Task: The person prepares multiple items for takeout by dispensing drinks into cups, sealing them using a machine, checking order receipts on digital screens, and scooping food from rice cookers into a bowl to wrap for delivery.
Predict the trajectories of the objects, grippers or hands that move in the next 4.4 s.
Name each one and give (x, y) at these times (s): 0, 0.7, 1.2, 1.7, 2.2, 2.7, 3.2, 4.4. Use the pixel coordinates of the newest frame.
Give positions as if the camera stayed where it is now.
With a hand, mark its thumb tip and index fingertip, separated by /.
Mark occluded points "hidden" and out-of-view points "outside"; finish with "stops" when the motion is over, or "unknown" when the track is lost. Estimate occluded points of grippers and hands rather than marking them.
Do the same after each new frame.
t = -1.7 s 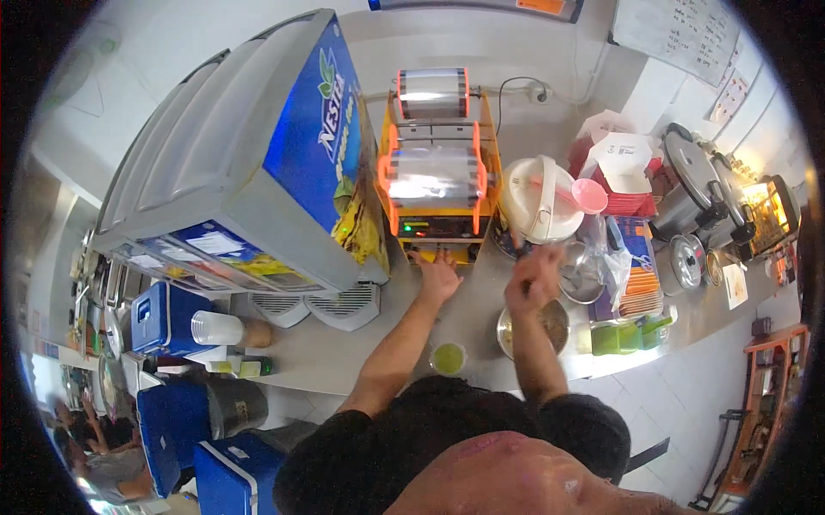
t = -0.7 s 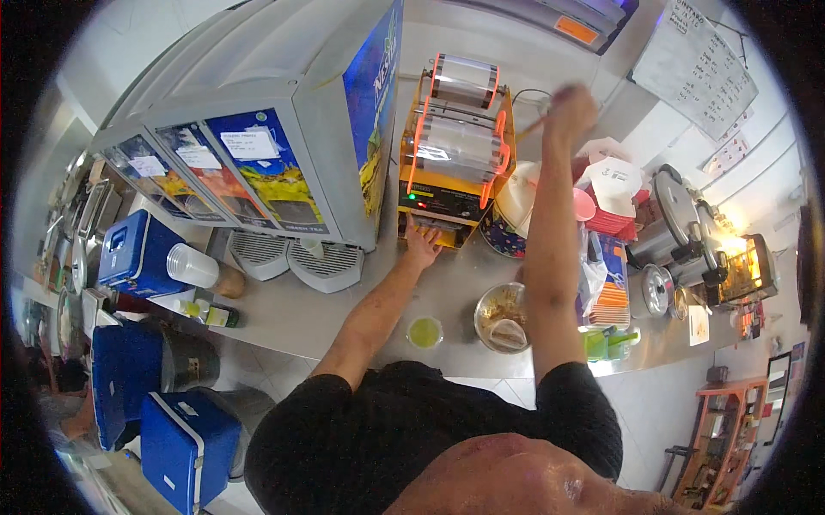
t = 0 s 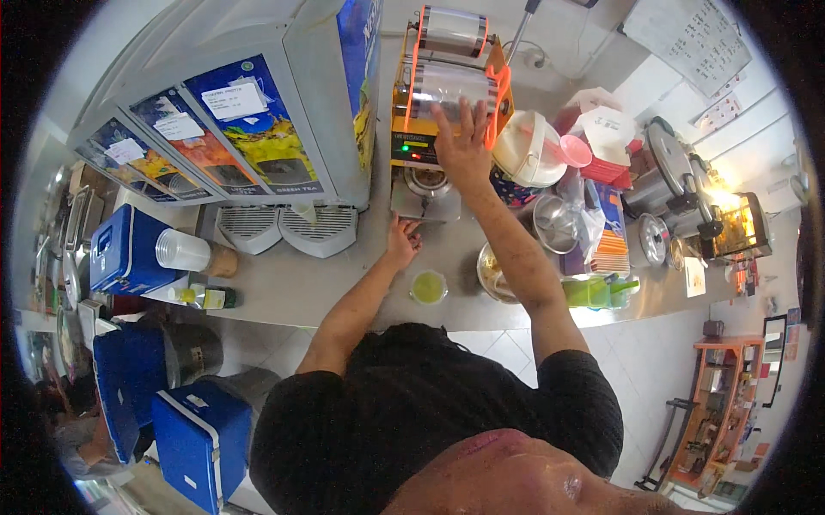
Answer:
plastic cup of brown drink: (428, 178) (426, 195) (420, 195) (497, 241) (593, 360) (682, 433) (708, 425) (760, 349)
plastic cup of green drink: (428, 287) (428, 287) (428, 287) (428, 287) (428, 281) (605, 323) (681, 392) hidden
left hand: (393, 213)/(412, 220) (416, 205)/(404, 191) (410, 180)/(399, 178) (415, 284)/(411, 251) (433, 293)/(422, 272) (602, 315)/(618, 288) (690, 387)/(677, 395) (743, 342)/(737, 350)
right hand: (437, 139)/(431, 106) (435, 208)/(438, 201) (428, 197)/(432, 195) (515, 231)/(502, 211) (611, 355)/(589, 326) (673, 431)/(675, 410) (695, 428)/(696, 418) (750, 357)/(754, 340)

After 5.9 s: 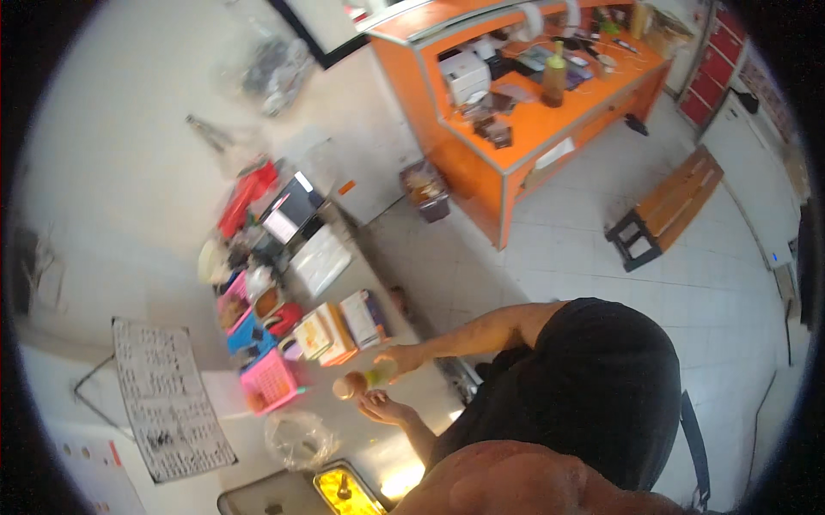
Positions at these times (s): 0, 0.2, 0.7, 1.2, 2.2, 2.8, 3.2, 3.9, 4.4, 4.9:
printed paper receipt: hidden hidden hidden hidden hidden hidden hidden (481, 59) (516, 51) (475, 6)
left hand: (363, 396)/(363, 392) (400, 308)/(401, 305) (516, 139)/(517, 141) (514, 127)/(514, 130) (530, 132)/(523, 139) (532, 133)/(524, 137) (522, 129)/(519, 133) (505, 82)/(488, 73) (517, 66)/(507, 63) outside
right hand: (395, 383)/(377, 360) (482, 298)/(472, 284) (592, 123)/(589, 121) (557, 93)/(553, 84) (569, 56)/(558, 55) (543, 57)/(535, 55) (548, 58)/(538, 55) (477, 52)/(471, 51) (523, 47)/(515, 47) (496, 27)/(488, 29)

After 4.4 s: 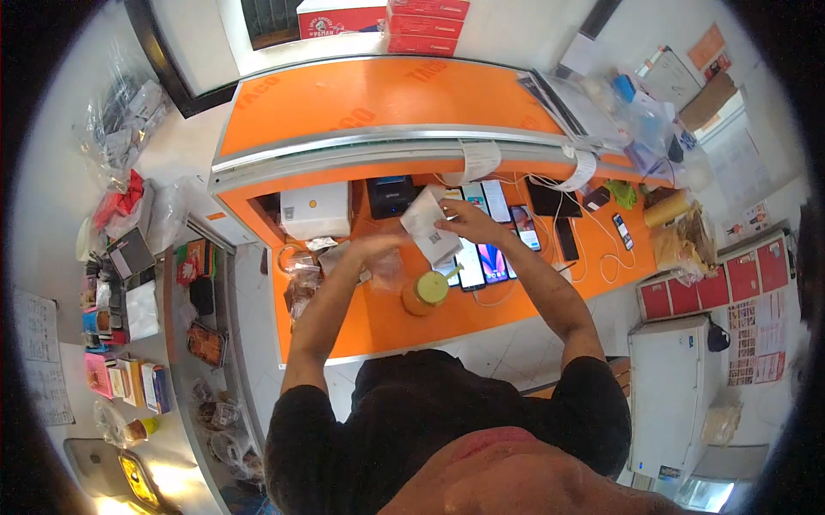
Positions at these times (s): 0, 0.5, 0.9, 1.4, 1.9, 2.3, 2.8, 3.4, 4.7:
printed paper receipt: (431, 225) (374, 141) (351, 151) (360, 138) (359, 172) (360, 189) (356, 165) hidden hidden
small receipt stub: hidden hidden hidden hidden hidden hidden (391, 301) (239, 458) hidden
left hand: (422, 240)/(425, 218) (346, 97)/(316, 57) (333, 89)/(315, 54) (370, 193)/(369, 156) (345, 226)/(348, 201) (342, 181)/(344, 150) (345, 186)/(329, 148) outside outside
right hand: (445, 227)/(439, 215) (391, 195)/(385, 185) (369, 181)/(368, 181) (362, 195)/(359, 189) (371, 191)/(370, 194) (371, 203)/(372, 205) (395, 316)/(393, 305) (237, 454)/(229, 454) unknown

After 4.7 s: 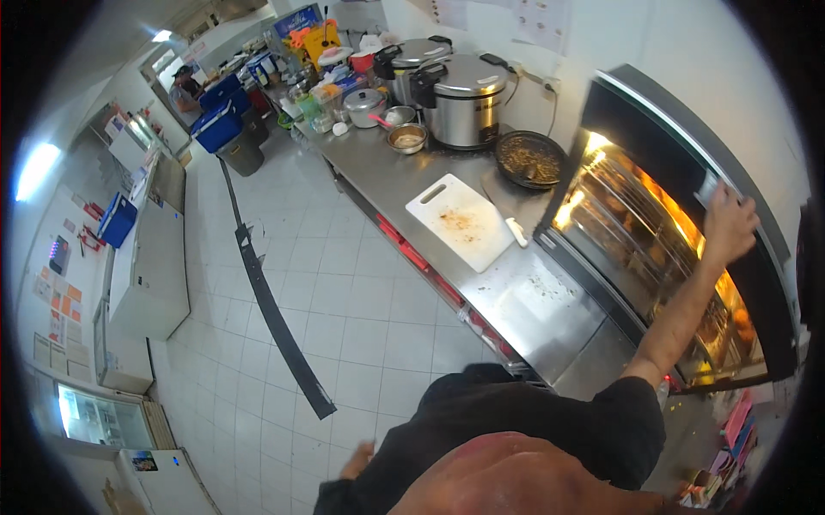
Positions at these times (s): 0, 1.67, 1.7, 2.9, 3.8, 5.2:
small white bowl: hidden (404, 121) (402, 120) (350, 92) stops
white rice bucket lid: hidden (325, 61) (325, 61) (325, 61) (325, 61) (336, 44)
left hand: (377, 415)/(376, 420) (281, 154)/(284, 156) (284, 154)/(287, 157) (265, 154)/(269, 154) (272, 144)/(274, 148) (332, 36)/(343, 32)
right hand: (720, 183)/(731, 186) (397, 119)/(416, 117) (396, 117)/(414, 114) (349, 100)/(359, 98) (348, 95)/(359, 90) (323, 60)/(328, 60)

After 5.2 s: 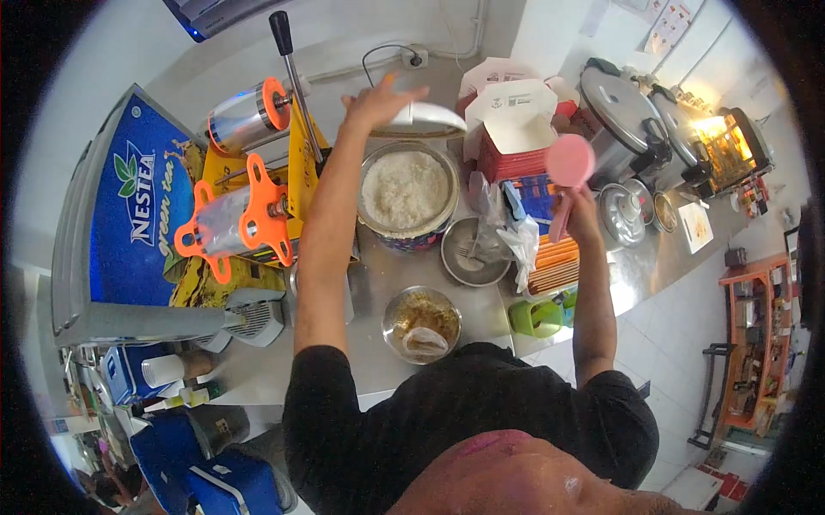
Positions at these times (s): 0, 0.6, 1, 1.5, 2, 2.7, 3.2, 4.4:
pink plastic scoop: (570, 162) (410, 186) (383, 205) (371, 202) (646, 222) (676, 203) (445, 161) (402, 187)
white rice bucket lid: (415, 121) (413, 112) (422, 122) (406, 128) (379, 149) (374, 200) (397, 202) (422, 197)
left hand: (421, 98)/(389, 76) (419, 81)/(408, 84) (421, 92)/(412, 86) (407, 100)/(396, 103) (361, 125)/(356, 104) (324, 202)/(318, 179) (383, 220)/(346, 217) (636, 287)/(636, 276)
right hand: (558, 185)/(556, 176) (427, 197)/(420, 192) (402, 213)/(409, 218) (392, 211)/(401, 223) (641, 247)/(630, 251) (667, 215)/(677, 213) (475, 182)/(466, 162) (594, 281)/(598, 262)

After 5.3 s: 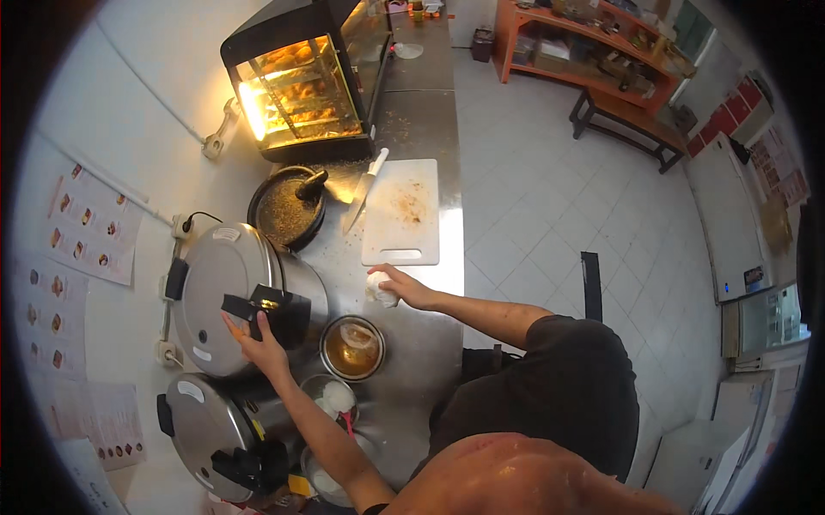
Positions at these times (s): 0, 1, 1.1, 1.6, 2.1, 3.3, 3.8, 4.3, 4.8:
small white bowl: (319, 420) (319, 420) (319, 420) (381, 415) (387, 411) outside outside outside outside
steel mixing bowl: (329, 400) (317, 424) (317, 428) (375, 409) (382, 416) stops
pink-red spoon: (348, 422) (348, 422) (348, 422) (409, 393) (409, 400) stops
green measuring spoon: hidden hidden hidden hidden hidden outside outside outside (393, 414)
left hand: (260, 314)/(225, 313) (340, 417)/(326, 423) (366, 442)/(353, 448) (391, 428)/(363, 421) (405, 417)/(365, 418) outside outside outside outside
right hand: (378, 285)/(370, 271) (374, 400)/(375, 404) (363, 402)/(364, 405) (393, 361)/(399, 359) (392, 358)/(399, 348) outside outside (373, 502)/(387, 500) (398, 392)/(402, 388)

